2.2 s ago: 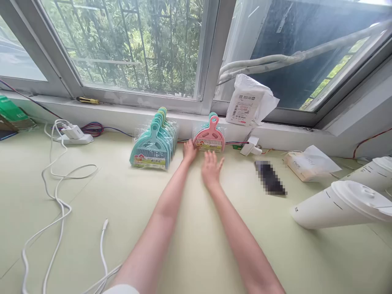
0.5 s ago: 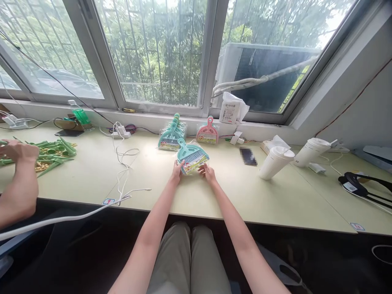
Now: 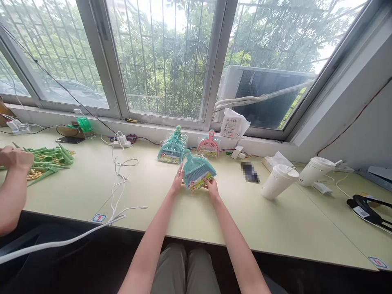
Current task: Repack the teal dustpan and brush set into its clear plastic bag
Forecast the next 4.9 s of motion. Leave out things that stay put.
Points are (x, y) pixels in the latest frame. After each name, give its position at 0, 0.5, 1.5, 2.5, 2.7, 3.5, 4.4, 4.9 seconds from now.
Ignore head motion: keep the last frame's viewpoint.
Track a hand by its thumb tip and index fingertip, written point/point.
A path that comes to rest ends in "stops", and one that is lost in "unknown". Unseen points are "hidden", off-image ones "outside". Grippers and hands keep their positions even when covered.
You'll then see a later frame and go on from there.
teal dustpan: (197, 171) (193, 178) (210, 174) (199, 177) (199, 177) (203, 185) (196, 186) (196, 186)
small teal hand brush: (197, 170) (192, 177) (209, 173) (197, 176) (196, 176) (196, 186) (230, 193) (229, 190)
colorful label card: (201, 181) (198, 186) (216, 182) (207, 182) (232, 175) (259, 199) stops
clear plastic bag: (198, 173) (190, 178) (143, 172) (156, 175) stops
left hand: (186, 170)/(185, 165) (174, 168)/(177, 166) (156, 173)/(144, 166) (192, 176)/(190, 169) (189, 176)/(189, 169) (194, 179)/(194, 172) (177, 172)/(181, 169) (173, 173)/(176, 171)
right hand: (204, 177)/(206, 176) (203, 178)/(205, 174) (217, 177)/(221, 177) (209, 177)/(209, 178) (238, 176)/(228, 178) (200, 178)/(201, 177) (231, 178)/(230, 180) (244, 188)/(241, 186)

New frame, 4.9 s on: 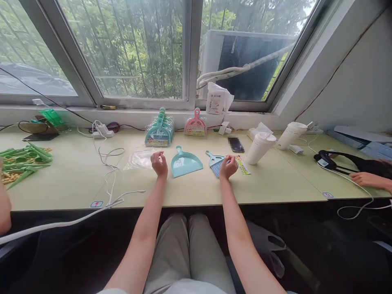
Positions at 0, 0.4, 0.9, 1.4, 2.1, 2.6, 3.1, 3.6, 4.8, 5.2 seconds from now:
teal dustpan: (185, 163) (185, 163) (187, 163) (195, 165) (197, 165) (194, 165) (188, 156) (186, 155) (184, 150) (187, 150)
small teal hand brush: (216, 163) (220, 164) (206, 160) (195, 164) (196, 164) (189, 164) (186, 157) (185, 156) (183, 151) (186, 150)
colorful label card: (243, 166) (243, 166) (243, 166) (243, 166) (243, 166) (243, 166) (241, 163) (214, 166) (187, 154) (191, 153)
left hand: (161, 155)/(164, 153) (170, 155)/(174, 155) (177, 162)/(176, 157) (180, 160)/(178, 155) (183, 164)/(187, 166) (184, 157)/(184, 153) (182, 154)/(182, 152) (181, 155)/(179, 153) (182, 156)/(178, 150) (181, 155)/(179, 149)
right hand: (229, 158)/(226, 157) (215, 161)/(218, 159) (205, 153)/(209, 146) (195, 159)/(194, 151) (191, 162)/(189, 158) (191, 157)/(192, 155) (225, 161)/(228, 158) (210, 169)/(210, 163) (190, 154)/(192, 150) (192, 155)/(194, 153)

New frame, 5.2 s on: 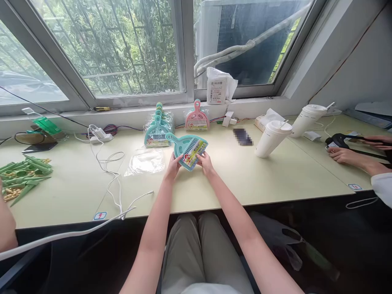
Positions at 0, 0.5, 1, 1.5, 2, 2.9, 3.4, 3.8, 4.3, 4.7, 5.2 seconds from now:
teal dustpan: (189, 150) (189, 151) (190, 153) (193, 153) (194, 152) (193, 159) (192, 159) (187, 162) (189, 154) (192, 149) (196, 146)
small teal hand brush: (189, 149) (188, 150) (189, 151) (191, 151) (193, 150) (191, 158) (191, 159) (185, 160) (188, 152) (191, 148) (194, 144)
colorful label card: (194, 154) (194, 156) (195, 157) (198, 156) (199, 155) (199, 159) (199, 160) (192, 163) (195, 158) (198, 155) (201, 152)
clear plastic bag: (146, 162) (146, 162) (146, 162) (159, 162) (162, 165) (154, 164) (153, 162) (161, 150) (166, 146) (184, 139) (191, 140)
left hand: (183, 155)/(181, 148) (188, 159)/(183, 150) (187, 156)/(184, 151) (177, 163)/(180, 161) (179, 162)/(182, 162) (166, 164)/(168, 160) (164, 160)/(166, 155) (172, 156)/(174, 153) (163, 152)/(158, 151) (186, 154)/(188, 150) (195, 158)/(189, 148)

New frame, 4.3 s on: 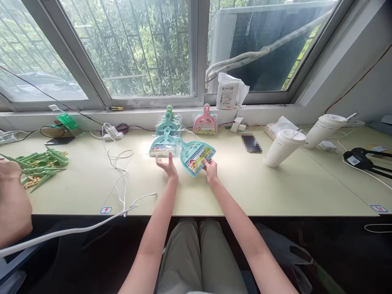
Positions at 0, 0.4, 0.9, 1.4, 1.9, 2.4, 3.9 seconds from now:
teal dustpan: (196, 156) (199, 152) (203, 149) (201, 153) (200, 153) (193, 158) (192, 154)
small teal hand brush: (195, 154) (198, 151) (202, 147) (199, 151) (199, 151) (192, 156) (191, 152)
colorful label card: (201, 161) (204, 158) (208, 156) (202, 157) (203, 158) (197, 161) (199, 156)
clear plastic bag: (173, 147) (192, 141) (198, 143) (191, 147) (190, 148) (182, 160) (188, 152)
left hand: (170, 152)/(165, 151) (192, 156)/(194, 152) (201, 161)/(196, 151) (193, 159)/(195, 157) (192, 160)/(193, 159) (189, 160)/(190, 153) (194, 162)/(199, 153)

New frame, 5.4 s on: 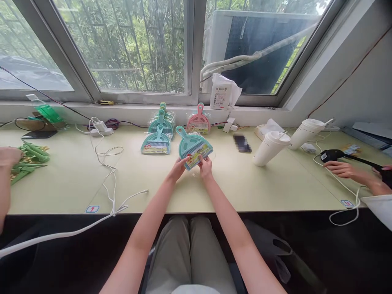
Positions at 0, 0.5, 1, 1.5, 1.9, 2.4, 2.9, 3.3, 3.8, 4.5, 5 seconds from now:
teal dustpan: (194, 148) (197, 147) (187, 153) (177, 157) (196, 147) (194, 147) (193, 145) (192, 145) (192, 146) (186, 146) (181, 153)
small teal hand brush: (193, 147) (196, 146) (186, 152) (176, 156) (196, 146) (193, 145) (192, 145) (192, 145) (191, 145) (185, 144) (181, 151)
colorful label card: (197, 155) (200, 155) (192, 158) (184, 162) (200, 155) (197, 155) (197, 154) (196, 154) (196, 154) (189, 154) (185, 159)
clear plastic bag: (194, 149) (197, 150) (187, 156) (179, 160) (197, 150) (194, 150) (193, 148) (193, 148) (193, 150) (186, 150) (182, 154)
left hand: (189, 157)/(193, 152) (194, 160)/(196, 153) (164, 150)/(180, 148) (170, 151)/(180, 152) (183, 154)/(188, 152) (188, 158)/(186, 155) (187, 156)/(186, 154) (187, 156)/(185, 155) (186, 156)/(184, 153) (181, 156)/(178, 152) (177, 159)/(175, 155)
right hand: (200, 154)/(201, 153) (203, 154)/(203, 152) (193, 157)/(194, 156) (187, 159)/(187, 157) (201, 155)/(203, 153) (200, 155)/(201, 152) (195, 157)/(199, 153) (195, 158)/(198, 152) (195, 157)/(198, 152) (207, 155)/(206, 152) (200, 156)/(199, 156)

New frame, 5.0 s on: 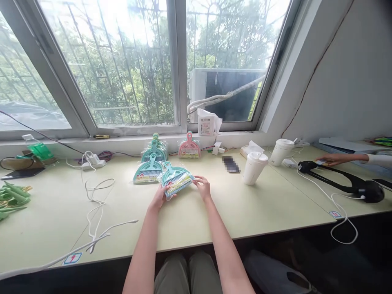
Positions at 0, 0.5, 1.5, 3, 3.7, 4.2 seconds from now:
teal dustpan: (175, 180) (181, 182) (191, 159) (189, 146) (189, 150) (189, 150)
small teal hand brush: (175, 178) (180, 180) (190, 157) (189, 145) (189, 149) (189, 149)
colorful label card: (179, 186) (183, 190) (191, 166) (189, 153) stops
clear plastic bag: (176, 181) (181, 184) (191, 160) (189, 148) (189, 151) (189, 151)
bagged teal dustpan and brush set: (149, 171) (149, 171) (149, 171) (149, 171) (148, 174) (161, 179)
left hand: (171, 187)/(170, 182) (175, 189)/(174, 185) (181, 167)/(181, 167) (177, 152)/(176, 149) (156, 179)/(156, 173) (160, 188)/(159, 188)
right hand: (194, 181)/(193, 181) (195, 184)/(196, 177) (203, 166)/(202, 162) (200, 150)/(204, 145) (201, 173)/(202, 167) (197, 185)/(195, 181)

